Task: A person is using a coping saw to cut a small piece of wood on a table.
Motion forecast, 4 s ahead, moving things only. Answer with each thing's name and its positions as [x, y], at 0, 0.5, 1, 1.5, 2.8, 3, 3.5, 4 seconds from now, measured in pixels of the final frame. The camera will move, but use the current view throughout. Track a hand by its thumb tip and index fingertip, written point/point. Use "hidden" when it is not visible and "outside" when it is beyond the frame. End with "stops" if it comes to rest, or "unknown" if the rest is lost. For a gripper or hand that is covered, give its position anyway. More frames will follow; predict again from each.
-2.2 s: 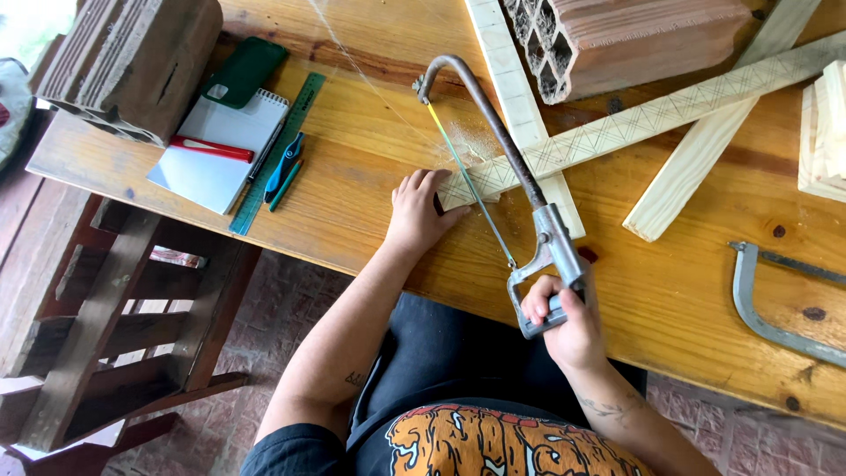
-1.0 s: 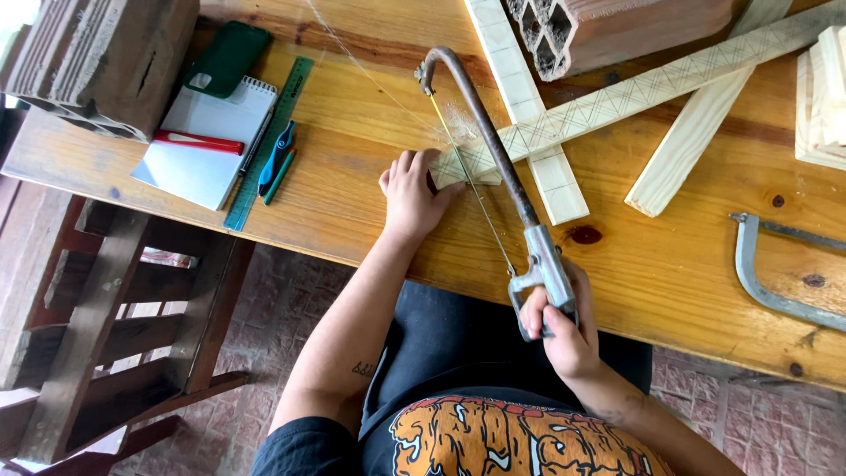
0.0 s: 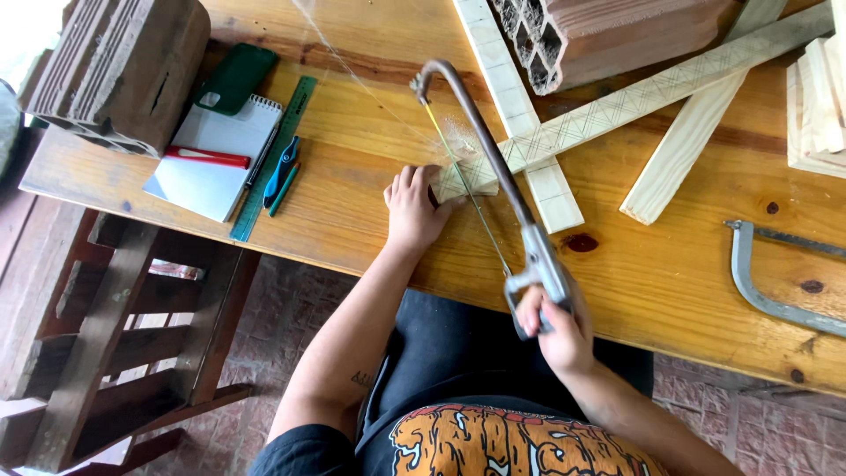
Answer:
hacksaw with rusty frame and yellow-green blade: [513, 193] [516, 200] [494, 156] [513, 222] [482, 159] [475, 138] [525, 214] [500, 171]
long wooden strip with crisscross pencil marks: [632, 103] [628, 102] [629, 102] [622, 108] [621, 104] [615, 106] [610, 107] [606, 109]
right hand: [553, 297]/[531, 300] [554, 311]/[539, 271] [518, 244]/[507, 210] [554, 341]/[536, 300] [508, 252]/[504, 207] [501, 220]/[497, 180] [565, 334]/[548, 320] [531, 265]/[523, 229]

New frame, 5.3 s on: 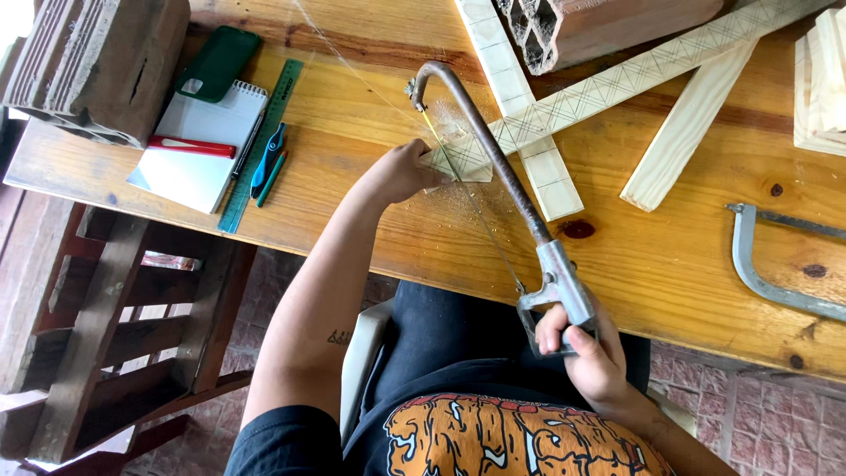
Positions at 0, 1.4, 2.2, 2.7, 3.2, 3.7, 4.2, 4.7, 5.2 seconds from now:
hacksaw with rusty frame and yellow-green blade: [525, 208] [515, 215] [507, 221] [513, 212] [477, 185] [462, 142] [476, 135] [472, 170] [498, 174]
long wooden strip with crisscross pencil marks: [619, 83] [604, 87] [601, 89] [606, 84] [608, 82] [610, 81] [620, 76] [615, 79] [612, 85]
left hand: [450, 183]/[428, 165] [435, 171]/[427, 162] [431, 164]/[420, 172] [421, 144]/[418, 167] [416, 142]/[416, 159] [415, 147]/[420, 166] [408, 147]/[416, 167] [407, 140]/[416, 163] [419, 147]/[420, 163]
right hand: [570, 329]/[543, 306] [558, 347]/[546, 298] [547, 346]/[530, 316] [550, 339]/[539, 285] [505, 295]/[510, 239] [492, 248]/[488, 208] [501, 232]/[501, 181] [511, 279]/[506, 232] [532, 300]/[521, 264]

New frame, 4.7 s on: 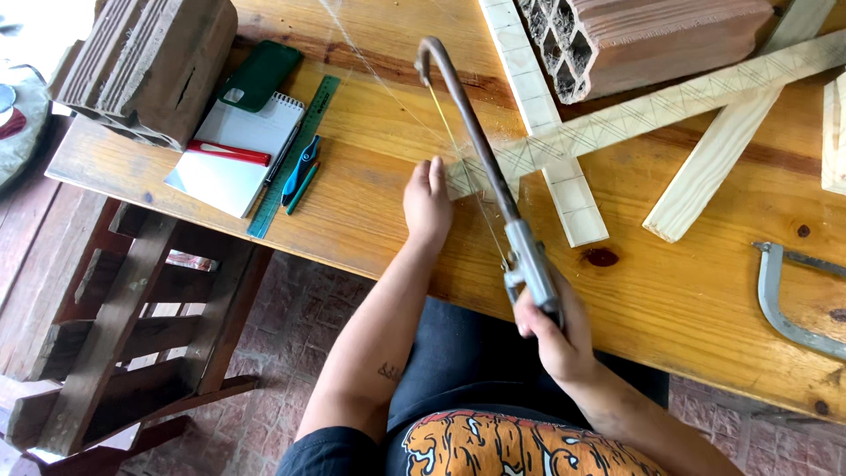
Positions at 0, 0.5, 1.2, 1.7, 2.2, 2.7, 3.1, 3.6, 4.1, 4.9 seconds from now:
hacksaw with rusty frame and yellow-green blade: [502, 193] [529, 199] [552, 198] [548, 211] [541, 220] [540, 213] [527, 220] [529, 220] [534, 224] [551, 212]
long wooden strip with crisscross pencil marks: [645, 114] [643, 120] [644, 120] [650, 123] [646, 127] [658, 115] [659, 111] stops
left hand: [435, 160]/[441, 182] [447, 167]/[445, 183] [459, 187]/[456, 178] [463, 195]/[451, 179] [462, 197]/[462, 181] [464, 194]/[463, 180] [469, 192]/[458, 184] [462, 203]/[453, 191] [460, 200]/[454, 187] [463, 205]/[463, 191]
right hand: [536, 303]/[532, 256] [557, 326]/[547, 289] [591, 322]/[579, 274] [574, 337]/[577, 273] [570, 352]/[572, 313] [561, 326]/[565, 290] [553, 354]/[559, 317] [554, 353]/[552, 371] [554, 336]/[552, 356] [571, 320]/[572, 349]

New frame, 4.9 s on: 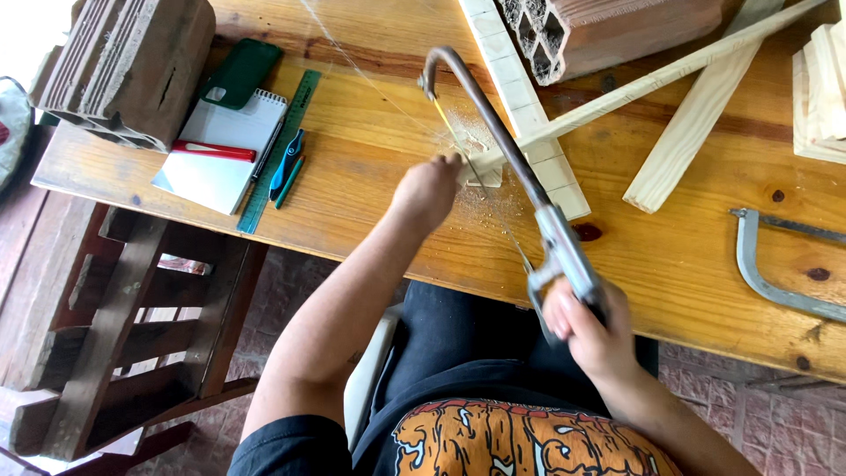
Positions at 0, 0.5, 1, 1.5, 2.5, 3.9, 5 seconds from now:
hacksaw with rusty frame and yellow-green blade: [534, 189] [539, 188] [533, 176] [517, 168] [528, 192] [537, 175] [521, 161]
left hand: [453, 193]/[452, 179] [461, 186]/[454, 173] [465, 186]/[460, 173] [463, 187]/[455, 174] [455, 179]/[449, 164] [460, 180]/[447, 164] [465, 178]/[449, 167]
right hand: [557, 291]/[561, 319] [557, 301]/[561, 324] [552, 268]/[554, 297] [538, 262]/[540, 292] [544, 289]/[546, 320] [551, 281]/[553, 308] [535, 265]/[535, 286]

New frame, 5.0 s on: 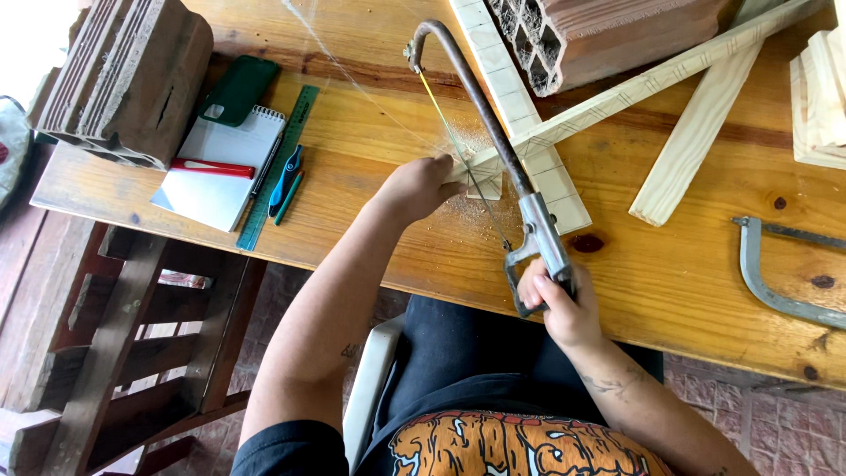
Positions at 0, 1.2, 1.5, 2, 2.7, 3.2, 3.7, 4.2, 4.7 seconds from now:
hacksaw with rusty frame and yellow-green blade: [516, 172] [547, 173] [537, 192] [523, 204] [544, 200] [545, 216] [545, 229] [532, 219] [509, 191]
long wooden strip with crisscross pencil marks: [632, 91] [631, 103] [627, 102] [622, 102] [622, 102] [626, 100] [618, 109] [608, 110] [604, 106]
left hand: [460, 188]/[443, 176] [447, 192]/[439, 178] [460, 206]/[439, 180] [463, 208]/[442, 182] [464, 208]/[449, 192] [451, 200]/[447, 194] [442, 200]/[444, 195] [456, 196]/[444, 188] [440, 181]/[431, 167]
right hand: [531, 277]/[533, 298] [579, 270]/[577, 278] [564, 286]/[561, 299] [550, 305]/[552, 322] [577, 306]/[579, 323] [583, 331]/[586, 345] [596, 348]/[600, 365] [577, 323]/[579, 338] [547, 295]/[550, 316]

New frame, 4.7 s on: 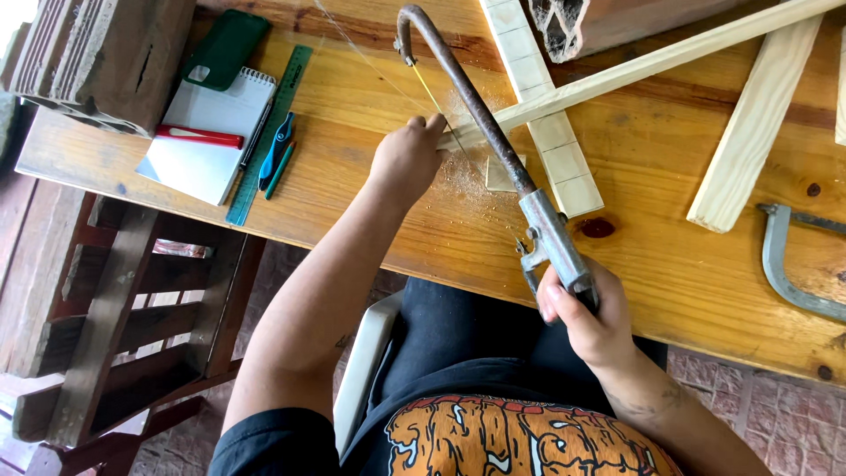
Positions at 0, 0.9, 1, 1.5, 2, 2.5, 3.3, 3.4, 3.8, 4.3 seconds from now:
hacksaw with rusty frame and yellow-green blade: [516, 169] [490, 177] [489, 178] [504, 164] [499, 158] [515, 170] [493, 137] [507, 156] [481, 139] [478, 128]
long wooden strip with crisscross pencil marks: [629, 71] [615, 72] [614, 75] [622, 70] [621, 67] [616, 73] [615, 73] [615, 75] [604, 74] [607, 75]
left hand: [443, 154]/[434, 137] [447, 158]/[433, 136] [447, 157]/[434, 136] [454, 158]/[440, 135] [457, 157]/[442, 139] [458, 162]/[440, 143] stops
right hand: [550, 286]/[552, 308] [512, 293]/[515, 315] [514, 291]/[516, 310] [521, 276]/[522, 300] [516, 265]/[517, 292] [531, 269]/[533, 298] [510, 227]/[515, 263] [527, 253]/[530, 288] [506, 225]/[512, 259] [502, 217]/[507, 249]

